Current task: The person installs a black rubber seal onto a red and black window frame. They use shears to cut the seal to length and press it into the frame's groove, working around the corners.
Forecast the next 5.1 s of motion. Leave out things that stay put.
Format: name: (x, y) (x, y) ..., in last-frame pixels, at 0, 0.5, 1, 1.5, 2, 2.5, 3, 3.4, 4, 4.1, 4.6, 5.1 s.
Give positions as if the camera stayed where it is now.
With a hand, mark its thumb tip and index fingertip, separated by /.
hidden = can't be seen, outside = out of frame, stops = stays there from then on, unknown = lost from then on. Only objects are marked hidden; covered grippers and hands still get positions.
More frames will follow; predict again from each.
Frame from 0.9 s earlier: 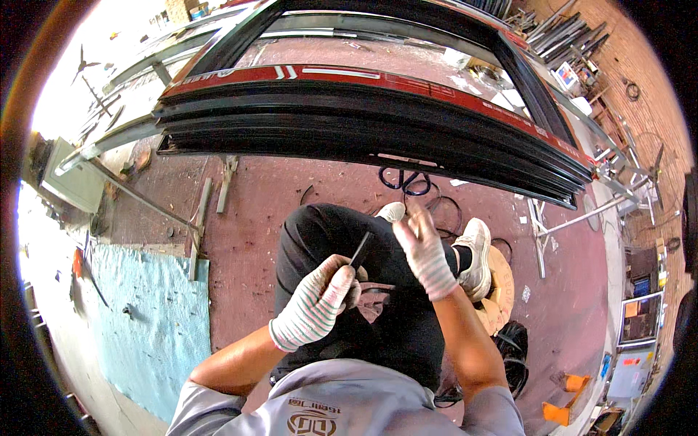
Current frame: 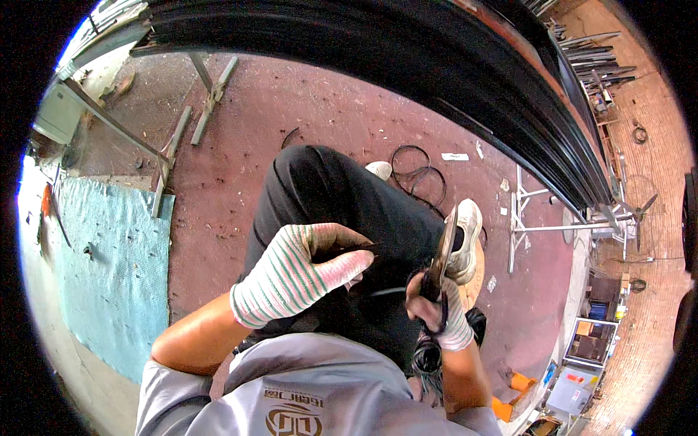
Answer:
dark-handled shears: (437, 272) (407, 329) (406, 335) (402, 338) (399, 339) (397, 337) (394, 337) (400, 338) (397, 340) (397, 340) (416, 294) (428, 185)
black rubber seal strip: (354, 250) (358, 274) (349, 275) (350, 279) (349, 280) (350, 280) (346, 287) (347, 287) (345, 288) (345, 288) (348, 256) (359, 250)
left hand: (365, 257)/(365, 250) (371, 284)/(368, 278) (361, 284)/(355, 285) (360, 291)/(350, 291) (357, 293)/(351, 292) (358, 293)/(351, 293) (357, 301)/(352, 300) (356, 300)/(349, 299) (355, 302)/(348, 301) (355, 302)/(348, 301) (356, 263)/(358, 262) (362, 259)/(377, 243)
right hand: (405, 295)/(408, 287) (403, 349)/(400, 351) (396, 351)/(400, 355) (390, 359)/(399, 355) (386, 362)/(395, 358) (385, 362)/(394, 362) (381, 367)/(386, 357) (394, 364)/(395, 361) (394, 373)/(394, 361) (393, 373)/(395, 360) (400, 307)/(400, 319) (397, 201)/(411, 191)

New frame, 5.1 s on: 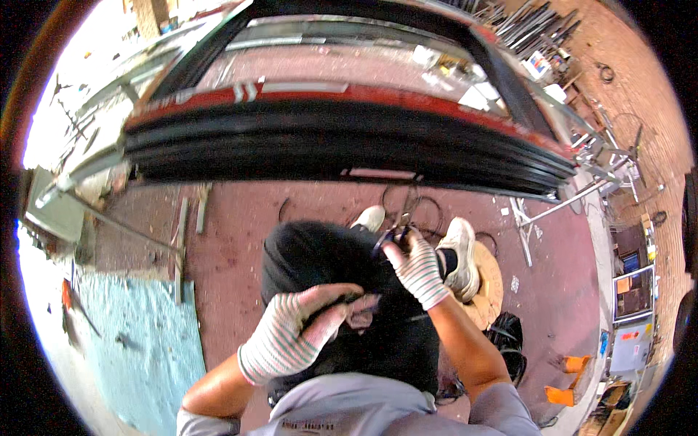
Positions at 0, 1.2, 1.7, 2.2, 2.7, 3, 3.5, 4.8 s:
dark-handled shears: (401, 225) (401, 188) stops
black rubber seal strip: (340, 301) (420, 239) (401, 273) (414, 264) (417, 271) (414, 271) (413, 274) (513, 228)
left hand: (342, 308)/(355, 291) (565, 71)/(527, 58) (532, 157)/(528, 146) (528, 152)/(522, 141) (535, 150)/(521, 127) (540, 152)/(515, 130) (537, 151)/(511, 130) (499, 146)/(500, 133)
right hand: (383, 246)/(394, 232) (383, 384)/(365, 373) (368, 384)/(356, 373) (374, 383)/(361, 373) (376, 383)/(362, 371) (379, 382)/(363, 370) (388, 374)/(373, 362) (536, 201)/(537, 178)

